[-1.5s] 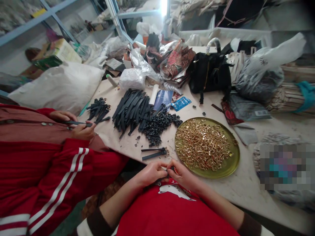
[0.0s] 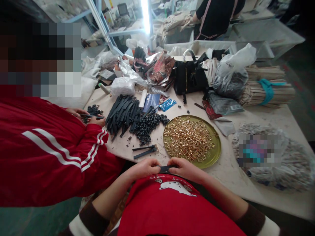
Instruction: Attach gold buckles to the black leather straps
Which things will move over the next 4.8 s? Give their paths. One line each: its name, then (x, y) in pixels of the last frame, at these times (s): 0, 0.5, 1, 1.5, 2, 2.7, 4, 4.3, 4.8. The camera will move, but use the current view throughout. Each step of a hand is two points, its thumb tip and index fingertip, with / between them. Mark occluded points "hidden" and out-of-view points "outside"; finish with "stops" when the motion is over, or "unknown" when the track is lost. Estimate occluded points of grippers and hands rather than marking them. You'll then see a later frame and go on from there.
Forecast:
black leather strap with gold buckle: (165, 169) (153, 157) (157, 159) (166, 173) (168, 180) (169, 184) (145, 153) (150, 158) (159, 172)
left hand: (160, 169)/(162, 172) (151, 157)/(153, 159) (151, 156)/(152, 154) (154, 169)/(155, 167) (159, 178)/(159, 173) (161, 182)/(161, 179) (145, 153)/(148, 150) (149, 155)/(151, 152) (156, 170)/(161, 164)
right hand: (171, 170)/(168, 169) (156, 158)/(158, 162) (165, 159)/(166, 167) (175, 174)/(182, 182) (176, 179)/(185, 190) (177, 184)/(180, 193) (146, 154)/(148, 159) (151, 157)/(154, 164) (160, 170)/(164, 178)

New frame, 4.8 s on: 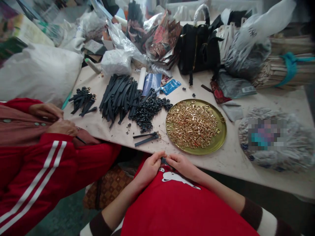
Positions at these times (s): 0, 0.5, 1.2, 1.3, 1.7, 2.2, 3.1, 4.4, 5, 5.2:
black leather strap with gold buckle: (164, 161) (164, 169) (155, 155) (154, 153) (151, 146) (158, 155) (169, 163) hidden hidden (180, 162)
left hand: (161, 159)/(166, 153) (164, 168)/(166, 165) (153, 154)/(156, 153) (152, 153)/(155, 152) (151, 147)/(153, 145) (158, 157)/(160, 154) (162, 164)/(161, 160) (144, 148)/(147, 151) (185, 168)/(188, 163) (187, 169)/(190, 165)
right hand: (166, 159)/(170, 167) (167, 168)/(167, 173) (156, 156)/(157, 160) (155, 154)/(156, 159) (151, 147)/(154, 151) (162, 155)/(163, 158) (175, 160)/(172, 163) (148, 145)/(146, 146) (172, 157)/(171, 156) (177, 158)/(174, 155)

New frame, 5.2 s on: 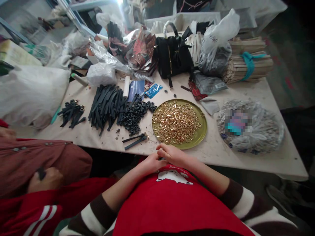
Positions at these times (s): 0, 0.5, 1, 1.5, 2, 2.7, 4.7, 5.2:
black leather strap with gold buckle: (161, 157) (161, 154) (157, 154) (142, 147) (146, 156) (158, 166) hidden hidden
left hand: (167, 162)/(170, 159) (161, 157)/(159, 160) (154, 153)/(151, 161) (137, 150)/(141, 153) (143, 159)/(145, 162) (157, 170)/(158, 170) (80, 118)/(72, 113) (79, 109)/(75, 108)
right hand: (155, 153)/(156, 152) (164, 159)/(160, 151) (156, 150)/(158, 149) (143, 148)/(142, 147) (147, 155)/(148, 155) (161, 168)/(158, 166) unknown

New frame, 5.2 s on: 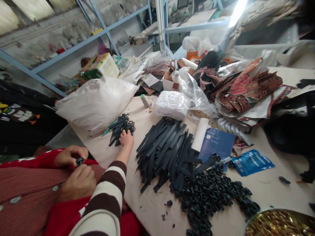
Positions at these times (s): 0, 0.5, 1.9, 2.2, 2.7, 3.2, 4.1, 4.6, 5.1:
small black leather loop: hidden hidden hidden hidden hidden (215, 235) outside outside hidden
left hand: (134, 135)/(131, 131) (151, 138)/(151, 138) outside outside outside outside outside outside outside

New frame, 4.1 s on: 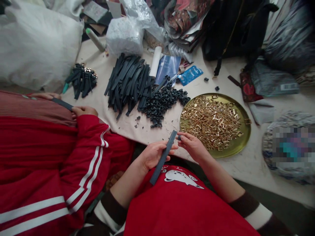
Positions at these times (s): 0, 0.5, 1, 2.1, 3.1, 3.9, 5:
flat black leather strap: (164, 156) (178, 154) (181, 147) (163, 118) (188, 141) (188, 136) (177, 128)
small black leather loop: (179, 138) (189, 146) hidden hidden hidden hidden hidden
gold buckle: hidden hidden hidden (183, 108) (198, 144) (182, 138) (173, 130)
left hand: (169, 148)/(176, 143) (179, 158)/(182, 151) (178, 151)/(178, 154) (162, 120)/(163, 124) (194, 146)/(191, 147) (185, 141)/(183, 143) (174, 131)/(172, 135)
right hand: (180, 137)/(178, 134) (192, 147)/(192, 147) unknown

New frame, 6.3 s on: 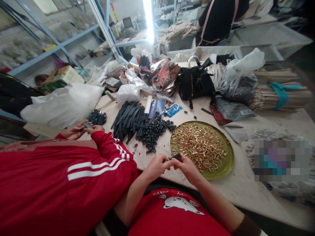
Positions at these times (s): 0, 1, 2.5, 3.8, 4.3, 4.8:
flat black leather strap: (176, 157) (145, 140) (170, 162) (156, 165) (172, 186) (181, 194)
small black leather loop: hidden (163, 124) (173, 164) hidden hidden hidden
left hand: (175, 161)/(170, 165) (146, 140)/(146, 144) (171, 164)/(168, 161) (155, 166)/(157, 165) (173, 192)/(173, 189) (180, 201)/(184, 194)
right hand: (172, 159)/(174, 162) (163, 125)/(162, 125) (175, 161)/(173, 161) (158, 164)/(156, 164) (174, 184)/(174, 186) (183, 199)/(182, 199)

